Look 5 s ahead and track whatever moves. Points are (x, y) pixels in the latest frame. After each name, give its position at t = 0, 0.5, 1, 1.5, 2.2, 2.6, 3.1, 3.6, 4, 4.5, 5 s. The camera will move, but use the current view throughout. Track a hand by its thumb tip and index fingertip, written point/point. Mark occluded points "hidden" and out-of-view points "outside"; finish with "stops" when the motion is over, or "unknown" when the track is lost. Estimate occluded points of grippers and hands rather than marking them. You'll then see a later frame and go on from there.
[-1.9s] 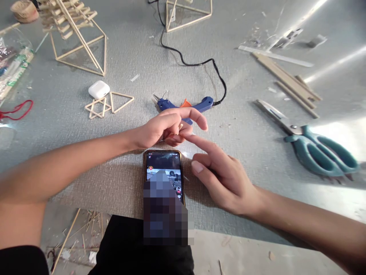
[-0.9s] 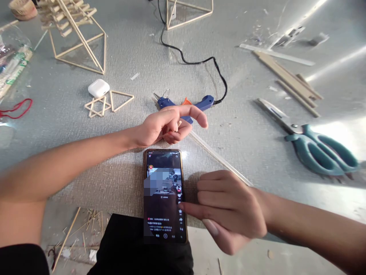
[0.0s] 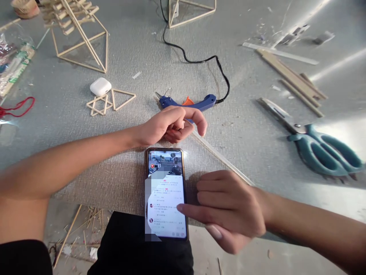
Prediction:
left hand: (189, 124)/(200, 136) (193, 123)/(185, 148) (191, 129)/(187, 147) (193, 131)/(190, 145) (186, 129)/(195, 134) (189, 127)/(195, 129) (184, 124)/(187, 133) (183, 124)/(185, 135) (181, 129)/(190, 133) (182, 131)/(180, 135) (186, 132)/(173, 137)
right hand: (209, 227)/(179, 212) (203, 225)/(172, 206) (190, 202)/(170, 189) (191, 223)/(166, 205) (200, 220)/(175, 202) (193, 198)/(171, 184) (195, 202)/(171, 186) (192, 192)/(172, 180) (218, 210)/(180, 194) (216, 226)/(182, 208) (210, 242)/(175, 215)

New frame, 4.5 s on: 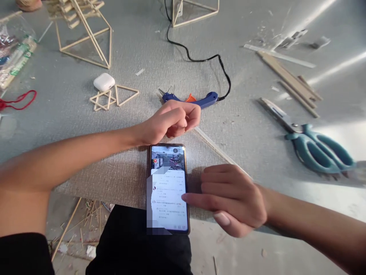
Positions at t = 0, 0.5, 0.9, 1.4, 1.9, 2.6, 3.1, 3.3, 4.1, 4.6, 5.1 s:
left hand: (186, 126)/(184, 130) (189, 127)/(176, 132) (194, 127)/(171, 133) (192, 126)/(170, 134) (193, 127)/(172, 136) (193, 128)/(176, 139) (195, 128)/(176, 138) (192, 131)/(176, 139) (193, 129)/(174, 141) (193, 129)/(174, 140) (190, 131)/(176, 141)
right hand: (219, 215)/(184, 200) (212, 231)/(177, 208) (197, 223)/(168, 201) (205, 221)/(176, 201) (196, 200)/(175, 188) (198, 184)/(174, 167) (196, 183)/(175, 165) (196, 183)/(175, 166) (197, 192)/(173, 174) (199, 206)/(176, 189) (204, 218)/(181, 202)

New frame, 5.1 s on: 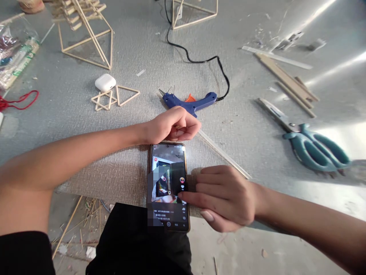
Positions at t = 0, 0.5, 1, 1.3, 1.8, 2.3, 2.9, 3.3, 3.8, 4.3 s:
left hand: (191, 130)/(177, 139) (194, 124)/(186, 134) (189, 125)/(185, 131) (190, 125)/(179, 134) (190, 125)/(179, 135) (195, 123)/(180, 135) (195, 126)/(181, 135) (195, 124)/(180, 136) (194, 129)/(181, 139) (193, 130)/(181, 140)
right hand: (205, 214)/(182, 199) (206, 217)/(183, 202) (208, 211)/(186, 203) (208, 208)/(183, 199) (208, 207)/(185, 197) (208, 211)/(182, 198) (200, 211)/(172, 193) (197, 206)/(175, 190) (205, 213)/(174, 192) (201, 221)/(172, 202)

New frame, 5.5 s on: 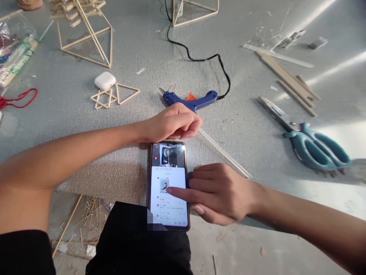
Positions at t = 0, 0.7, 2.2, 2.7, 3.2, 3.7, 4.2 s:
right hand: (197, 209)/(171, 192) (214, 206)/(205, 209) (212, 202)/(188, 195) (209, 215)/(181, 204) (211, 221)/(179, 205) (197, 205)/(175, 191) (206, 211)/(177, 194)

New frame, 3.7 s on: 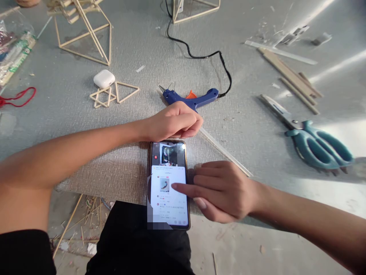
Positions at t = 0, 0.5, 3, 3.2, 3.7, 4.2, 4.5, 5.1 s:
left hand: (196, 127)/(181, 137) (197, 128)/(181, 137) (129, 75)/(132, 115) (137, 88)/(135, 122) (152, 98)/(145, 125) (149, 109)/(158, 109) stops
right hand: (198, 204)/(176, 190) (207, 210)/(177, 193) (195, 190)/(176, 180) (204, 197)/(176, 182) (197, 187)/(177, 178) (204, 208)/(176, 193) (197, 187)/(175, 175) (201, 202)/(177, 188)

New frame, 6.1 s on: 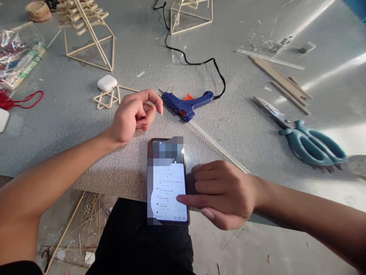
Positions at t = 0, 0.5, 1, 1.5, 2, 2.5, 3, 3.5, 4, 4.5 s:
right hand: (206, 214)/(180, 202) (205, 213)/(180, 202) (201, 206)/(179, 195) (206, 215)/(180, 203) (210, 223)/(182, 210) (210, 231)/(184, 216) (203, 219)/(181, 204) (198, 193)/(180, 182) (197, 227)/(167, 207) (209, 209)/(178, 193)

